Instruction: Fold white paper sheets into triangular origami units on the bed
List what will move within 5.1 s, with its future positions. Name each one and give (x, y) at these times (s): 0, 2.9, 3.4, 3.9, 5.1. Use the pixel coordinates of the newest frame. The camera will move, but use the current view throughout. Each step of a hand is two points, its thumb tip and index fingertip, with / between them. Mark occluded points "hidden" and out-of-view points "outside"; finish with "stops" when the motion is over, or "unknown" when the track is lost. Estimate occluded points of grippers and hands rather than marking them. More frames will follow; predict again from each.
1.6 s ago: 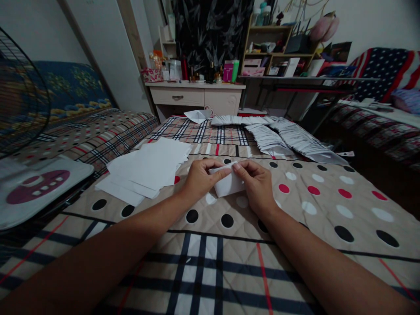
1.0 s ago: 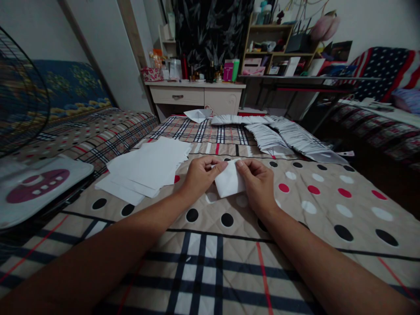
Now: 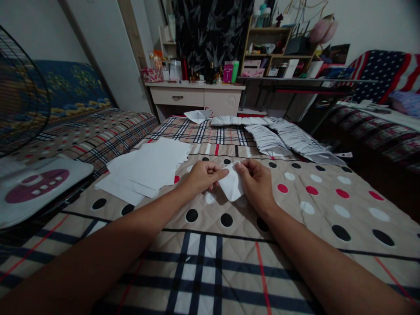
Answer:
folded white paper: (230, 182) (237, 189) (236, 188) (238, 185) (230, 187)
left hand: (230, 170)/(223, 180) (239, 192)/(230, 175) (238, 191)/(230, 175) (238, 191)/(230, 178) (229, 187)/(227, 175)

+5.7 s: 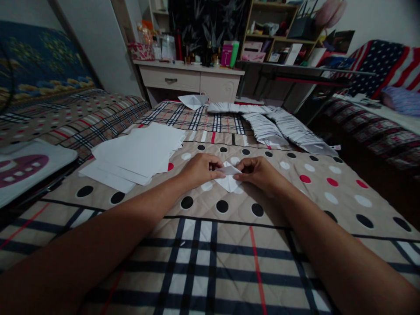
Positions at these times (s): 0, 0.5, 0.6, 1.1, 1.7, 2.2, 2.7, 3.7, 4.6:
folded white paper: (228, 177) (229, 177) (229, 177) (228, 176) (229, 177) (230, 172) (227, 167) (221, 161) (230, 157)
left hand: (224, 176)/(223, 171) (218, 174)/(221, 179) (218, 175)/(221, 179) (219, 178)/(221, 183) (227, 181)/(220, 180) (226, 184)/(219, 174) (221, 168)/(215, 164) (212, 142)/(211, 163) (228, 168)/(216, 176)
right hand: (234, 178)/(238, 176) (239, 178)/(237, 179) (241, 178)/(236, 181) (245, 181)/(236, 183) (234, 182)/(239, 179) (234, 181)/(246, 179) (231, 174)/(236, 175) (228, 166)/(232, 171) (236, 162)/(238, 161)

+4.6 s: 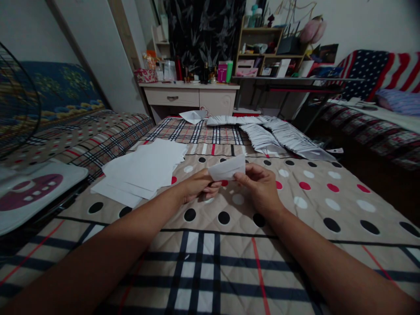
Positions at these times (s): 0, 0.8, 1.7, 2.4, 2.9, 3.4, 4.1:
folded white paper: (228, 169) (226, 183) (226, 191) stops
left hand: (227, 179)/(216, 187) (224, 186)/(223, 177) (216, 184)/(219, 185) (215, 183)/(219, 190) (213, 183)/(219, 186) (218, 183)/(221, 188) (218, 185)/(220, 189)
right hand: (233, 173)/(236, 173) (230, 183)/(233, 180) (237, 187)/(233, 188) (239, 191)/(228, 192) (233, 191)/(226, 184) (239, 190)/(226, 191) (239, 193)/(229, 195)

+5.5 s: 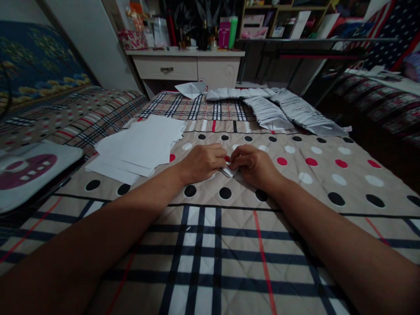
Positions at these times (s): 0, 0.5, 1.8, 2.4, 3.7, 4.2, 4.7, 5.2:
folded white paper: (228, 171) (227, 171) (231, 158) (225, 140) (237, 157) (234, 149) (234, 151) (239, 155)
left hand: (224, 165)/(222, 169) (223, 167)/(222, 169) (227, 149)/(219, 153) (235, 147)/(226, 156) (233, 152)/(221, 169) (229, 145)/(220, 165) (228, 149)/(220, 167) (226, 157)/(237, 144)
right hand: (241, 165)/(230, 171) (230, 168)/(232, 170) (239, 149)/(240, 160) (234, 144)/(233, 154) (245, 137)/(240, 160) (240, 142)/(236, 156) (238, 146)/(233, 147) (231, 155)/(230, 153)

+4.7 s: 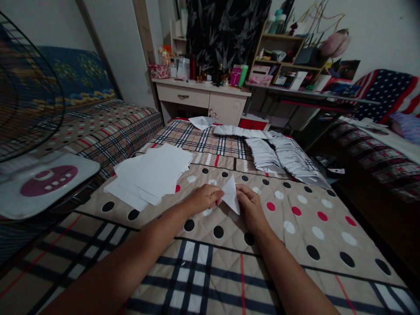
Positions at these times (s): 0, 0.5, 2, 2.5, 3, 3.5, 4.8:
folded white paper: (230, 194) (234, 198) (223, 193) (221, 198) (222, 198) (218, 205) (225, 193)
left hand: (225, 191)/(217, 205) (223, 198)/(234, 188) (226, 194)/(219, 194) (225, 197)/(218, 197) (227, 196)/(224, 188) (226, 194)/(213, 203) (223, 190)/(216, 199)
right hand: (233, 192)/(230, 190) (227, 196)/(226, 194) (227, 196)/(226, 204) (223, 197)/(227, 203) (229, 195)/(231, 203) (221, 201)/(222, 210) (228, 192)/(227, 197)

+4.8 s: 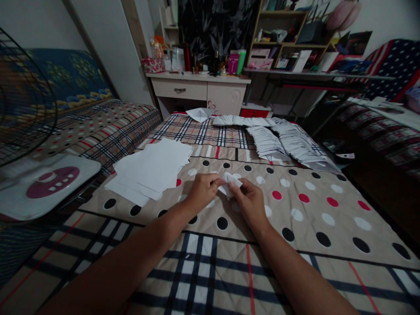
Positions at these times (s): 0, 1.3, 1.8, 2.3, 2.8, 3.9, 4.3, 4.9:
left hand: (225, 180)/(218, 190) (230, 187)/(229, 189) (230, 188)/(231, 188) (219, 185)/(222, 185) (223, 191)/(223, 187) (220, 183)/(225, 182) (223, 193)/(226, 184) (217, 189)/(224, 191)
right hand: (231, 182)/(230, 188) (236, 190)/(236, 193) (235, 191)/(233, 192) (243, 189)/(239, 189) (251, 185)/(249, 186) (247, 188)/(243, 179) (243, 194)/(236, 179) (240, 197)/(232, 179)

